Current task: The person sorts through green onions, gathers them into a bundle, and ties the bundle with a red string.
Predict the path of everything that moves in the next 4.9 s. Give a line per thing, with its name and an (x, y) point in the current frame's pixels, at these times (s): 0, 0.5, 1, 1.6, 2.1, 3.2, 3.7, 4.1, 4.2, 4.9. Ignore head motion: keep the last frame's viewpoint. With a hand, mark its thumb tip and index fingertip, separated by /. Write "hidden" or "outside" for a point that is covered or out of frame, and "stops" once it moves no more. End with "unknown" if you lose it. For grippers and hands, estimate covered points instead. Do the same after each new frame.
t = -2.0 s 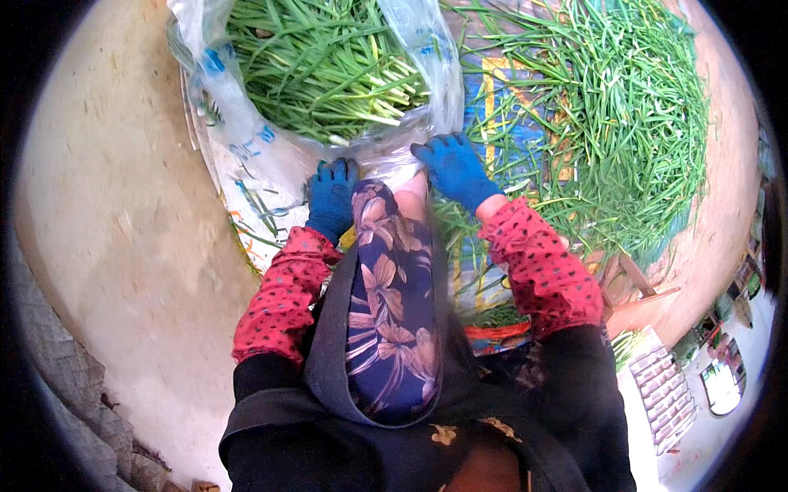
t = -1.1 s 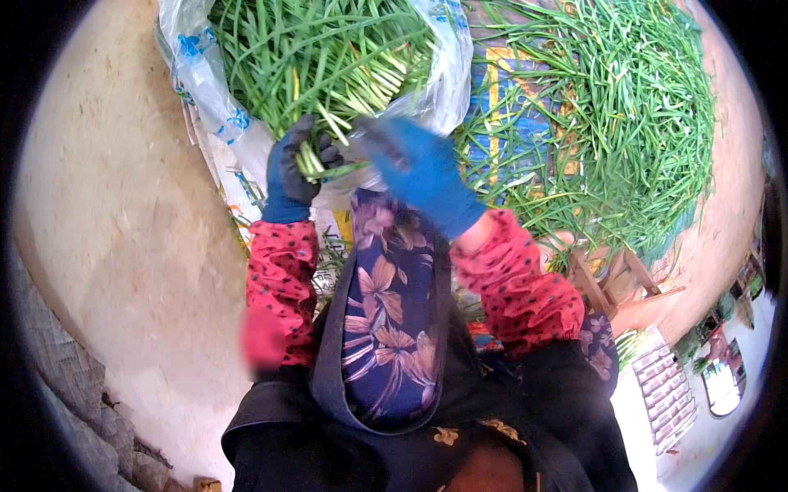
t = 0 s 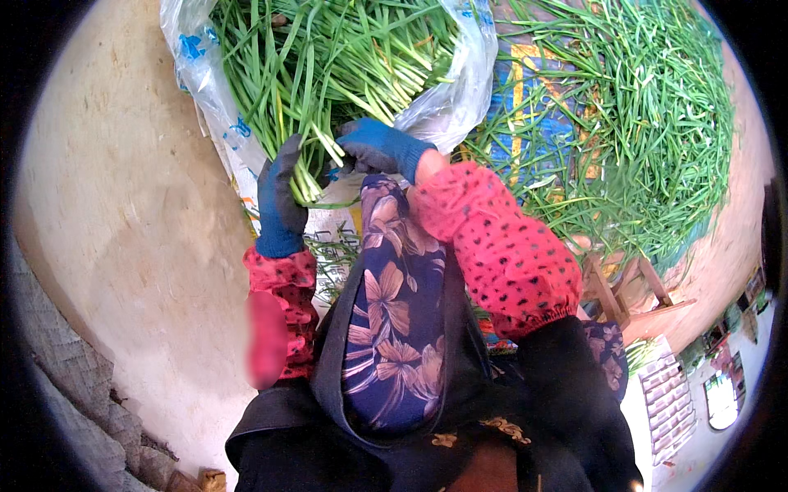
bunch of green onions: (289, 111) (310, 87) (318, 78) (307, 61) (443, 40) (419, 54) (443, 93) (683, 139) (717, 198) (562, 222)
left hand: (285, 150)/(299, 138) (326, 129)/(338, 118) (317, 121)/(335, 104) (396, 141)/(370, 114) (286, 137)/(294, 131) (427, 133)/(423, 98) (431, 125)/(445, 109) (603, 237)/(627, 152) (612, 276)/(662, 199) (559, 224)/(582, 194)
right hand: (343, 169)/(336, 160) (422, 68)/(443, 47) (354, 150)/(353, 114) (335, 128)/(331, 120) (480, 73)/(441, 79) (457, 105)/(427, 107) (488, 220)/(476, 168) (612, 201)/(632, 146) (636, 239)/(657, 203) (579, 263)/(609, 224)

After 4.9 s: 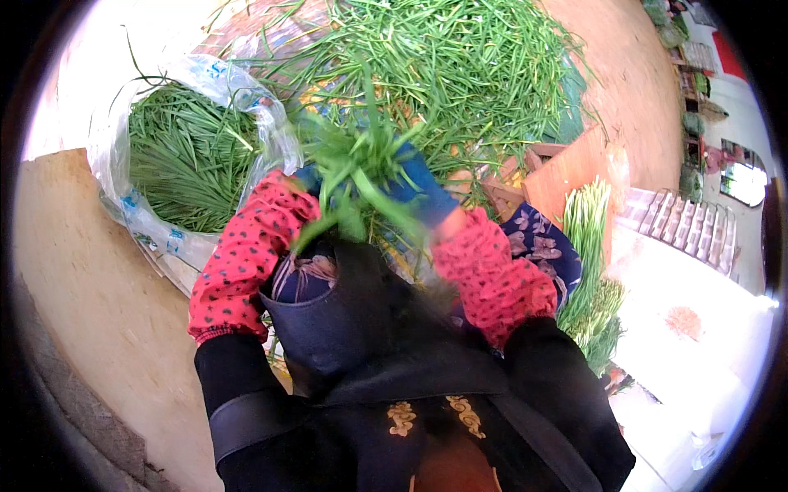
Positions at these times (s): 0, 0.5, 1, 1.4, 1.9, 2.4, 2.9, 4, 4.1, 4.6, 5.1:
bunch of green onions: (357, 166) (431, 110) (414, 125) (394, 318) (320, 335) (305, 340) (325, 349) (367, 365) (364, 366) (360, 377) (351, 352)
left hand: (373, 170)/(380, 142) (268, 313)/(256, 278) (358, 288)/(376, 275) (395, 253)/(424, 258) (329, 408)/(329, 391) (308, 425)/(315, 425) (327, 427)/(317, 397) (323, 434)/(323, 397) (316, 429)/(322, 394) (299, 428)/(312, 397) (324, 424)/(313, 397)
right hand: (365, 173)/(363, 137) (409, 133)/(405, 115) (400, 168)/(400, 142) (409, 350)/(398, 338) (346, 226)/(350, 199) (407, 219)/(404, 212) (398, 261)/(396, 242) (419, 218)/(421, 204) (445, 205)/(449, 185) (388, 313)/(373, 306) (413, 271)/(394, 271)

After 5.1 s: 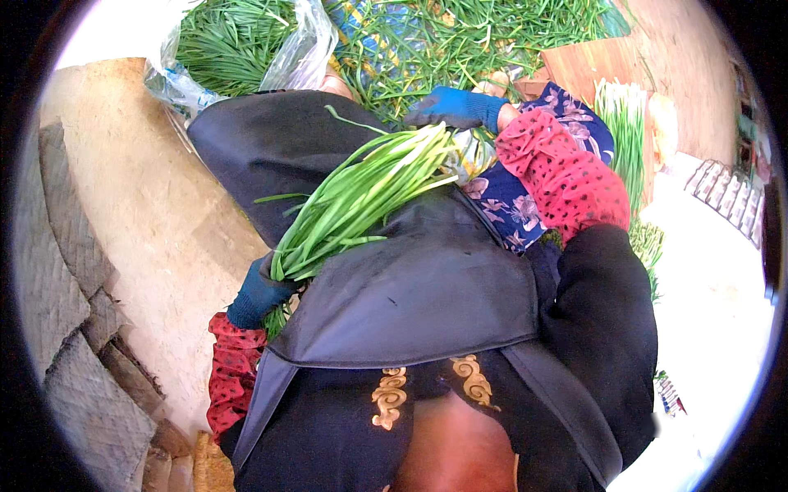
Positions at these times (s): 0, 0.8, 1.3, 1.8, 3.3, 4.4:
bunch of green onions: (351, 203) (282, 168) (290, 168) (286, 181) (304, 179) (307, 177)
left hand: (302, 284)/(299, 251) (255, 282)/(252, 253) (267, 260)/(265, 233) (260, 284)/(262, 265) (271, 275)/(269, 249) (274, 273)/(273, 253)
right hand: (429, 125)/(410, 125) (371, 138)/(348, 129) (476, 90)/(464, 81) (430, 78)/(427, 89) (432, 66)/(422, 65) (409, 103)/(408, 100)

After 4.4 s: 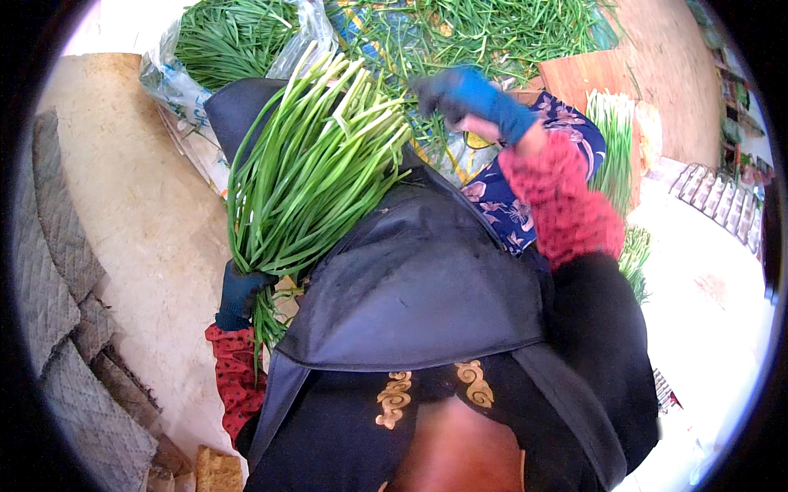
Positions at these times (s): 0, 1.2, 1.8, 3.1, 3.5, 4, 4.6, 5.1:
bunch of green onions: (308, 178) (367, 73) (354, 173) (392, 171) (405, 171) (407, 172) (386, 167) (358, 174)
left hand: (272, 277)/(272, 256) (275, 110)/(308, 58) (298, 293)/(299, 253) (363, 205)/(358, 162) (390, 202)/(374, 163) (393, 210)/(382, 163) (349, 184)/(360, 169) (307, 180)/(326, 165)
right hand: (417, 107)/(414, 104) (366, 165)/(354, 159) (476, 169)/(462, 166) (461, 61)/(451, 59) (454, 64)/(446, 62) (452, 27)/(439, 16) (483, 17)/(469, 18) (453, 123)/(444, 111)

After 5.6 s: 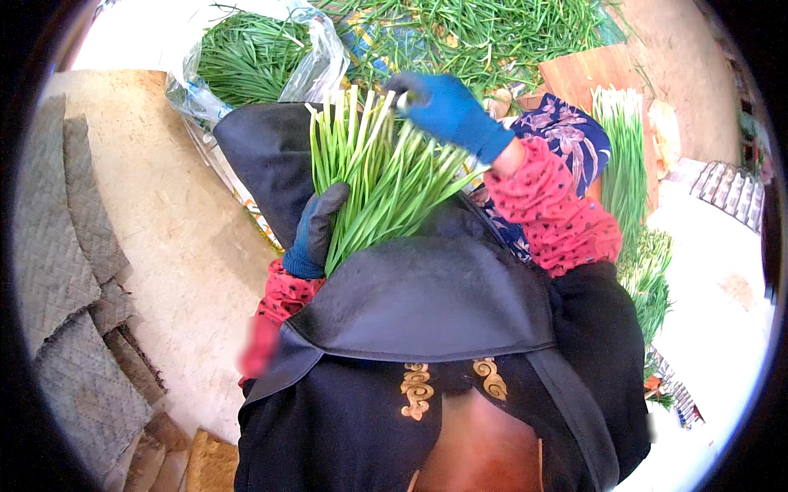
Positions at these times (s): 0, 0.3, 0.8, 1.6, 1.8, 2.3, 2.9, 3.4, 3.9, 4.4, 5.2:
bunch of green onions: (376, 178) (383, 181) (388, 180) (378, 172) (362, 173) (359, 176) (364, 169) (373, 189) (376, 191) (370, 189) (434, 9)
left hand: (336, 189)/(359, 176) (353, 194)/(362, 173) (356, 198)/(361, 173) (338, 203)/(343, 179) (324, 199)/(329, 176) (315, 200)/(325, 187) (351, 205)/(354, 167) (327, 124)/(349, 111) (360, 134)/(369, 129) (360, 150)/(376, 144) (285, 88)/(277, 39)
right hand: (394, 102)/(394, 80) (386, 112)/(385, 88) (391, 105)/(394, 88) (448, 32)/(440, 24) (501, 102)/(496, 79) (412, 107)/(396, 93) (384, 98)/(359, 87) (372, 110)/(365, 101) (418, 101)/(396, 84) (406, 98)/(391, 87) outside

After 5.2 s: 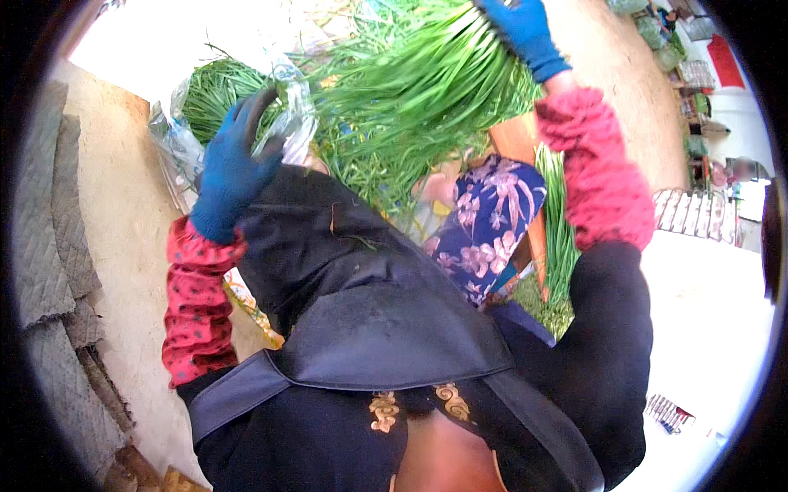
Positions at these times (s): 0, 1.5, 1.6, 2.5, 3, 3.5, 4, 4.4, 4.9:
bunch of green onions: (419, 80) (412, 144) (412, 117) (456, 228) (489, 214) (584, 295) (589, 318) (546, 277) (583, 317)
left hand: (287, 133)/(290, 87) (252, 77)/outside (311, 48)/outside (454, 153)/(483, 161) (492, 153)/(506, 143) (522, 322)/(551, 274) (638, 269)/(662, 257) (579, 149)/(582, 141) (537, 193)/(539, 166)
right hand: outside (417, 44)/(421, 35) (398, 46)/(399, 37) (463, 120)/(469, 100) (462, 234)/(485, 190) (603, 290)/(590, 265) (572, 317)/(571, 283) (533, 308)/(534, 266) (599, 306)/(596, 286)

